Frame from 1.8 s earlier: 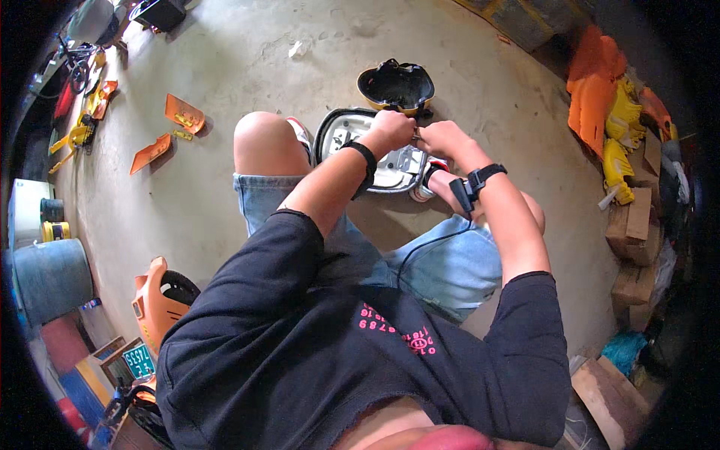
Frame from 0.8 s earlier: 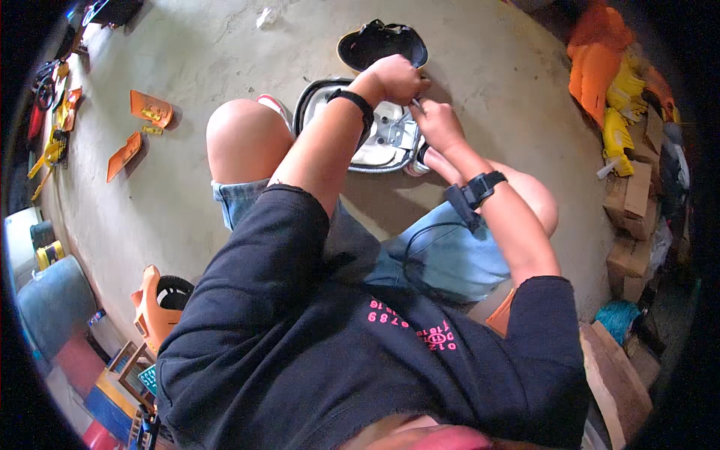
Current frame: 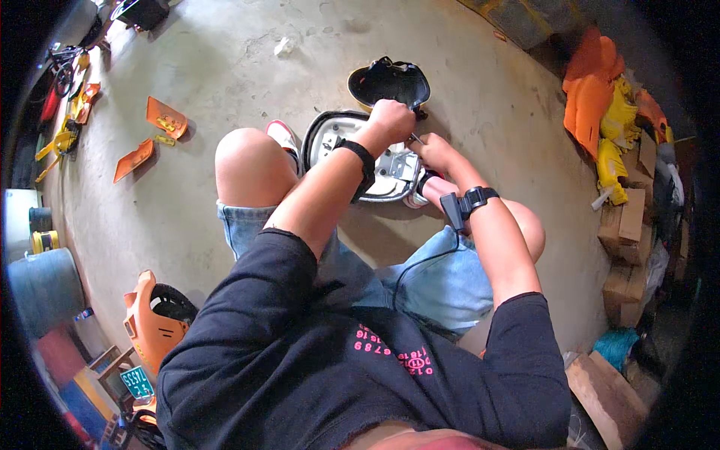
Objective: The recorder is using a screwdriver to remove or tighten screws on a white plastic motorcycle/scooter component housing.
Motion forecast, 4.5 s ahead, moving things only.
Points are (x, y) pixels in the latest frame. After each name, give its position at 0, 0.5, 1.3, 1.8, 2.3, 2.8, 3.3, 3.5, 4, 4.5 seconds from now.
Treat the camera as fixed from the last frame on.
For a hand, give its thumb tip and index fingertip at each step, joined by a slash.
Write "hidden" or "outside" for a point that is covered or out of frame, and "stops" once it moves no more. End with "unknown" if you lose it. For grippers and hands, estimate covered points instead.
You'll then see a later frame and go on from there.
metal T-handle socket wrench: (415, 138) (418, 138) (422, 124) (407, 141) (427, 139) (424, 135) (419, 135) (419, 137) (414, 136) (414, 144)
left hand: (404, 128)/(400, 127) (410, 122)/(407, 121) (422, 162)/(422, 153) (404, 155)/(401, 151) (423, 155)/(416, 150) (406, 139)/(409, 138) (401, 134)/(406, 134) (401, 133)/(406, 135) (397, 124)/(397, 121) (354, 130)/(363, 118)
right hand: (408, 145)/(417, 156) (408, 138)/(410, 151) (411, 121)/(402, 144) (417, 135)/(412, 130) (418, 128)/(429, 131) (430, 130)/(432, 133) (429, 131)/(430, 136) (428, 131)/(430, 136) (418, 141)/(425, 138) (419, 151)/(426, 157)

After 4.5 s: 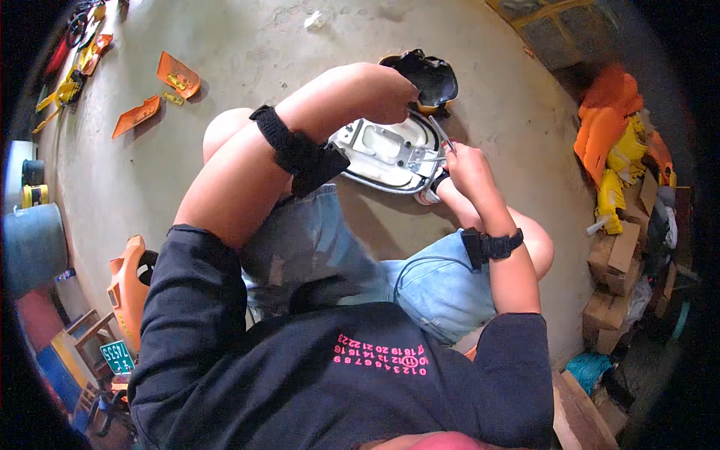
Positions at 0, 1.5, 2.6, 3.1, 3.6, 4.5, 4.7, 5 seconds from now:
metal T-handle socket wrench: (446, 142) (445, 146) (437, 158) (446, 147) (445, 159) (450, 149) (450, 146) (444, 158)
left hand: (398, 116)/(405, 106) (389, 128)/(395, 116) (418, 171)/(414, 174) (417, 160)/(414, 156) (433, 183)/(423, 168) (425, 177)/(420, 168) (432, 144)/(431, 126) (431, 180)/(421, 166)
right hand: (450, 150)/(454, 156) (449, 158)/(452, 163) (446, 148)/(438, 167) (462, 142)/(467, 139) (458, 146)/(461, 157) (454, 154)/(456, 150) (461, 157)/(465, 159) (456, 148)/(460, 159)

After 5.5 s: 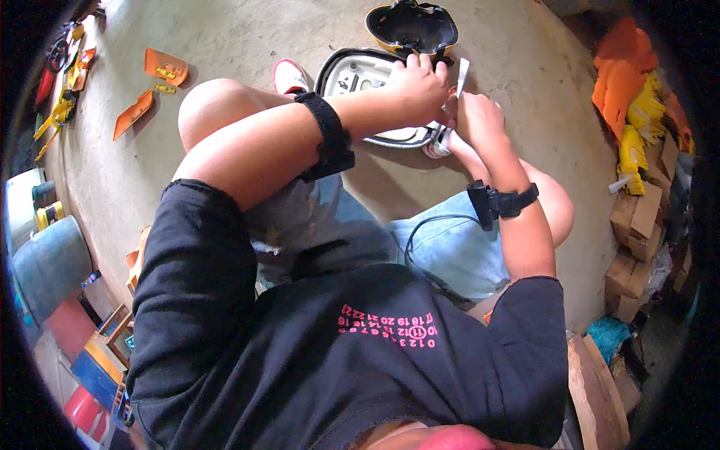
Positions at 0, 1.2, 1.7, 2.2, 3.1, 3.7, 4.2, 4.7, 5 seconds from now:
metal T-handle socket wrench: (458, 92) (451, 100) (447, 102) (444, 113) (444, 115) (447, 110) (450, 105) (456, 92) (445, 109)
left hand: (442, 120)/(435, 73) (441, 124)/(427, 74) (431, 115)/(428, 79) (429, 125)/(424, 121) (448, 144)/(437, 131) (428, 147)/(421, 143) (441, 147)/(427, 112) (438, 118)/(426, 71) (428, 147)/(421, 140)
right hand: (451, 112)/(458, 117) (459, 111)/(461, 115) (461, 115)/(461, 116) (450, 104)/(451, 100) (449, 111)/(445, 98) (454, 100)/(461, 111) (449, 105)/(460, 117) (457, 111)/(462, 116) (455, 103)/(464, 111)

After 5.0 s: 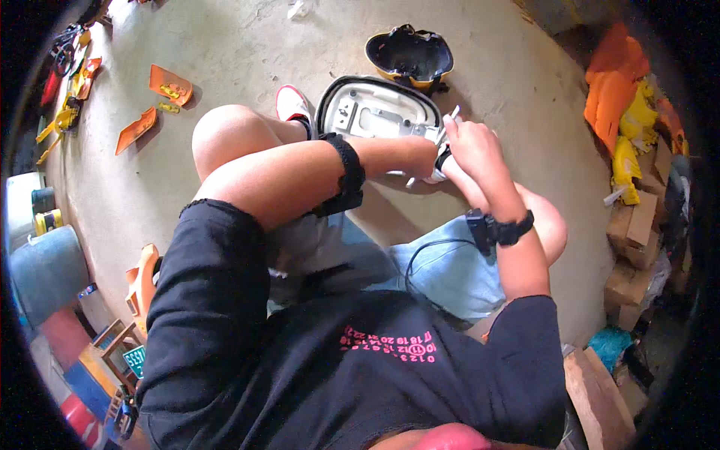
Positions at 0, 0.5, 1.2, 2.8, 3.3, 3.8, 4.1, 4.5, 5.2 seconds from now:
metal T-handle socket wrench: (442, 136) (447, 126) (440, 134) (442, 122) (441, 124) (439, 125) (439, 134) (441, 122) (446, 125)
left hand: (426, 173)/(419, 167) (430, 124)/(444, 89) (418, 149)/(422, 143) (431, 178)/(436, 164) (421, 125)/(430, 95) (416, 163)/(429, 155) (424, 146)/(429, 130) (426, 142)/(423, 109) (449, 177)/(452, 165)
right hand: (452, 130)/(460, 137) (451, 125)/(459, 133) (450, 120)/(455, 119) (440, 130)/(446, 128) (438, 131)/(443, 135) (446, 123)/(452, 111) (439, 134)/(443, 128) (440, 128)/(445, 134) (443, 123)/(451, 123)

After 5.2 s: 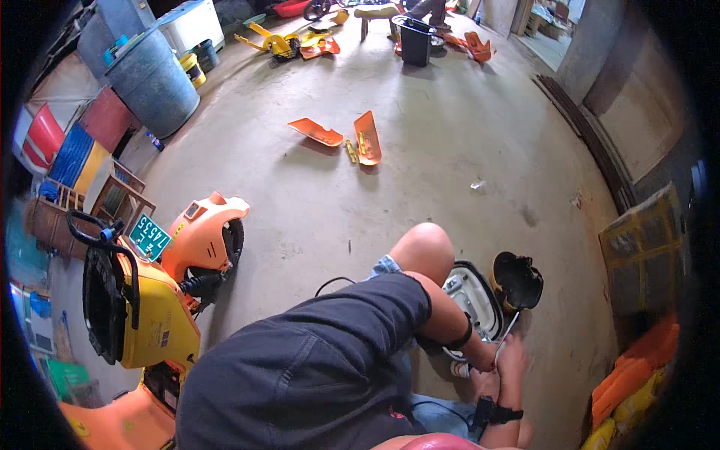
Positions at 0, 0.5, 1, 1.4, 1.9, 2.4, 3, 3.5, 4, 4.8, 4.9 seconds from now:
metal T-handle socket wrench: (504, 341) (501, 345) (495, 347) (499, 340) (500, 337) (485, 338) (494, 338) (494, 336) (490, 331) (491, 340) (488, 343)
left hand: (477, 374)/(484, 369) (479, 369)/(482, 365) (478, 347)/(479, 344) (484, 331)/(484, 330) (495, 319)/(496, 317) (482, 326)/(480, 323) (494, 325)/(492, 321) (501, 321)/(502, 317) (520, 305)/(514, 307) (535, 326)/(527, 324) (534, 334)/(528, 330)
right hand: (506, 338)/(508, 341) (503, 328)/(505, 328) (514, 338)/(513, 344) (510, 346)/(508, 348) (503, 347)/(503, 350) (477, 341)/(481, 345) (487, 334)/(483, 346) (490, 330)/(482, 334) (486, 330)/(476, 340) (489, 332)/(475, 336) (491, 333)/(479, 333)

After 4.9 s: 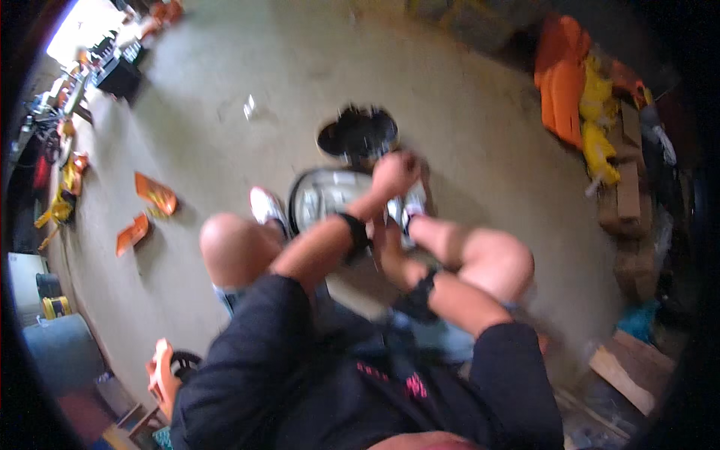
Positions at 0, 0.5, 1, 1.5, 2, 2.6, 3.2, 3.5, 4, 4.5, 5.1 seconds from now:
metal T-handle socket wrench: (385, 219) (388, 193) (381, 189) (385, 206) (377, 203) (382, 197) (376, 214) (372, 214) (381, 239) (381, 239) (378, 219)
scooter seat with white plastic base and black rim: (341, 206) (341, 206) (341, 206) (341, 206) (341, 206) (341, 206) (341, 206) (346, 190) (338, 221) (339, 222) (334, 228)
left hand: (417, 167)/(408, 168) (375, 165)/(362, 166) (396, 232)/(388, 207) (396, 232)/(383, 218) (379, 235)/(376, 232) (363, 222)/(366, 204) (324, 191)/(319, 191) (324, 208)/(328, 214) (345, 251)/(342, 249) (344, 255)/(350, 259) (378, 244)/(371, 233)
right hand: (377, 210)/(371, 218) (377, 198)/(375, 215) (370, 194)/(377, 210) (383, 203)/(385, 202) (384, 211)/(384, 207) (376, 203)/(379, 200) (376, 203)/(379, 201) (375, 202)/(379, 202) (375, 229)/(380, 227) stops

